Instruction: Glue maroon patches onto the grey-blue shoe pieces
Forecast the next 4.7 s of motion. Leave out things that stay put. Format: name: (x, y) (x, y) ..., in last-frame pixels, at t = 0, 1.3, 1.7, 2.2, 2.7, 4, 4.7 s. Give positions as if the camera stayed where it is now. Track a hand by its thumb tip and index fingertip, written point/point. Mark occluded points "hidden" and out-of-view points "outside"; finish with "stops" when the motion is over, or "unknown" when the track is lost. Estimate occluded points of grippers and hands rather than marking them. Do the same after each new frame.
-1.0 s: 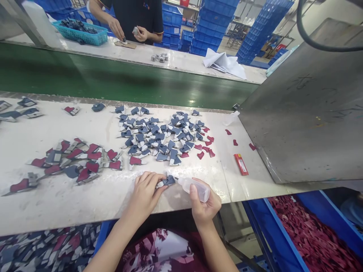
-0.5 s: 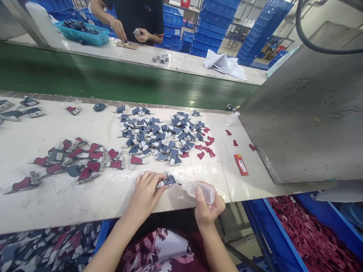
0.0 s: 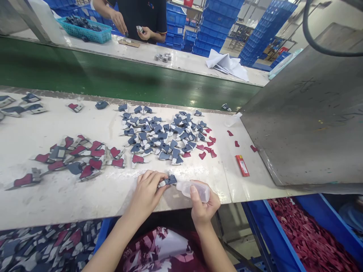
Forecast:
translucent glue bottle: (195, 190) (205, 185) (239, 166) (213, 159) (233, 170) stops
maroon patch: hidden hidden hidden hidden (202, 159) (174, 179) (174, 181)
grey-blue shoe piece: (226, 108) (226, 108) (226, 108) (197, 103) (190, 106) hidden hidden
left hand: (167, 184)/(167, 181) (167, 183)/(167, 180) (186, 135)/(184, 126) (196, 105)/(196, 99) (189, 107)/(188, 106) (171, 186)/(171, 177) (169, 184)/(168, 178)
right hand: (192, 187)/(190, 184) (201, 184)/(199, 177) (229, 166)/(245, 168) (201, 166)/(205, 153) (206, 158)/(200, 156) (181, 179)/(180, 180) (178, 184)/(176, 187)

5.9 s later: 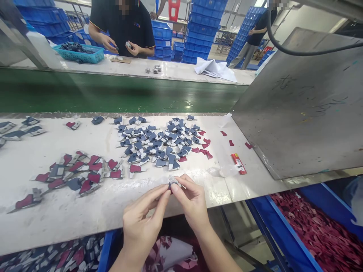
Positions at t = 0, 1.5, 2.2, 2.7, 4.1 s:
translucent glue bottle: (229, 171) (229, 171) (234, 172) (202, 196) (199, 195)
grey-blue shoe piece: (173, 184) hidden (65, 214) stops
right hand: (173, 186)/(167, 180) (199, 177)/(198, 167) (212, 175)/(228, 165) (193, 193)/(198, 182) (194, 189)/(193, 186)

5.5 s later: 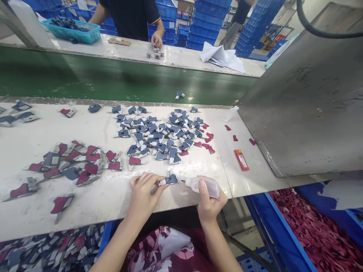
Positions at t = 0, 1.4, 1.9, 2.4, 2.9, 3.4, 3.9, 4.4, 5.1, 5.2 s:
translucent glue bottle: (205, 187) (226, 161) stops
grey-blue shoe piece: (170, 180) (172, 179) (172, 179) (169, 181) (172, 179) (177, 182) (180, 180) (181, 183) (175, 175) (176, 176)
maroon patch: hidden (196, 143) (179, 177) (174, 180) (176, 183) (180, 188) (182, 187) (183, 189) hidden hidden
grey-blue shoe piece: (180, 95) (170, 95) hidden hidden hidden hidden hidden hidden hidden hidden
left hand: (166, 184)/(164, 184) (168, 104)/(174, 102) (169, 173)/(169, 163) (166, 183)/(171, 181) (172, 184)/(170, 178) (176, 190)/(175, 182) (177, 189)/(180, 182) (178, 193)/(181, 187) (171, 183)/(174, 177) (171, 183)/(175, 178)
right hand: (201, 181)/(199, 180) (199, 144)/(198, 145) (182, 176)/(182, 175) (173, 181)/(174, 182) (179, 185)/(176, 186) (182, 188)/(177, 179) (186, 186)/(179, 176) (187, 186)/(180, 181) (175, 179)/(171, 174) (175, 178)/(170, 176)

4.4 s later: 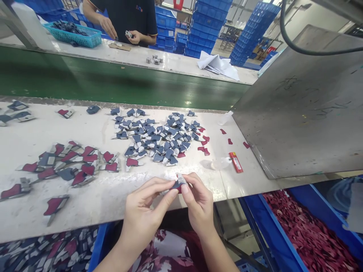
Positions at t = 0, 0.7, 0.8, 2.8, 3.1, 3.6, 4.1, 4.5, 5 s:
translucent glue bottle: (221, 163) (221, 163) (221, 163) (221, 163) (221, 163) (220, 166) (234, 189) (212, 190) (188, 188)
grey-blue shoe piece: (178, 183) (171, 176) (173, 176) (62, 165) (58, 155) hidden hidden hidden hidden
grey-blue shoe piece: hidden hidden hidden hidden hidden (129, 154) (124, 157) (162, 181) (162, 181)
left hand: (174, 193)/(178, 186) (168, 183)/(170, 178) (168, 184)/(172, 178) (70, 170)/(67, 160) (44, 146)/(48, 139) (124, 153)/(136, 151) (118, 156)/(123, 154) (161, 183)/(161, 180) (160, 184)/(161, 181)
right hand: (183, 186)/(177, 181) (172, 179)/(168, 175) (172, 178)/(167, 177) (189, 175)/(185, 174) (216, 172)/(222, 167) (208, 172)/(217, 161) (219, 181)/(237, 179) (199, 185)/(206, 176) (181, 184)/(182, 180)

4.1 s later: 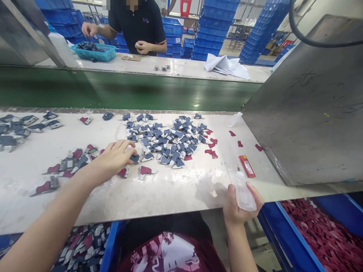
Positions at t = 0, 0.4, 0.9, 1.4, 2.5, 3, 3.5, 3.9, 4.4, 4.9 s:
translucent glue bottle: (244, 193) (219, 193) (193, 189) (194, 190) (195, 193) (192, 190) (189, 189) (190, 189) (219, 179) (224, 164)
grey-blue shoe piece: (134, 159) (170, 182) (169, 183) (169, 184) (169, 183) (169, 183) (168, 182) (169, 183) (168, 181) (162, 178)
shoe piece with maroon patch: (146, 171) (146, 171) (146, 171) (146, 171) (146, 171) (146, 171) (146, 171) (146, 171) (146, 171) (131, 173)
left hand: (129, 158)/(133, 156) (168, 185)/(168, 182) (168, 186)/(169, 182) (168, 186)/(168, 183) (169, 186)/(168, 182) (167, 185)/(168, 182) (168, 186)/(168, 182) (168, 185)/(168, 183) (167, 187)/(166, 175) (133, 175)/(137, 171)
right hand: (228, 185)/(247, 183) (205, 188)/(213, 179) (187, 187)/(188, 182) (188, 187)/(188, 182) (190, 190)/(189, 185) (186, 188)/(186, 183) (183, 187)/(183, 182) (184, 187)/(182, 184) (219, 176)/(213, 178) (217, 164)/(230, 158)

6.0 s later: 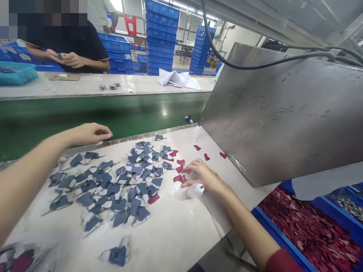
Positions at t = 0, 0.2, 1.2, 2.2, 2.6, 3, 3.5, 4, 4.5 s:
grey-blue shoe piece: (117, 255) (117, 255) (117, 255) (131, 260) (133, 264) (136, 259) outside (144, 264) (133, 264)
maroon patch: hidden hidden (221, 155) outside outside outside outside outside outside
left hand: (116, 134)/(111, 137) (128, 125)/(125, 123) (134, 161)/(138, 158) outside outside outside outside outside outside/(103, 254)
right hand: (183, 185)/(181, 174) (185, 176)/(188, 174) (215, 154)/(218, 153) outside outside outside outside outside outside

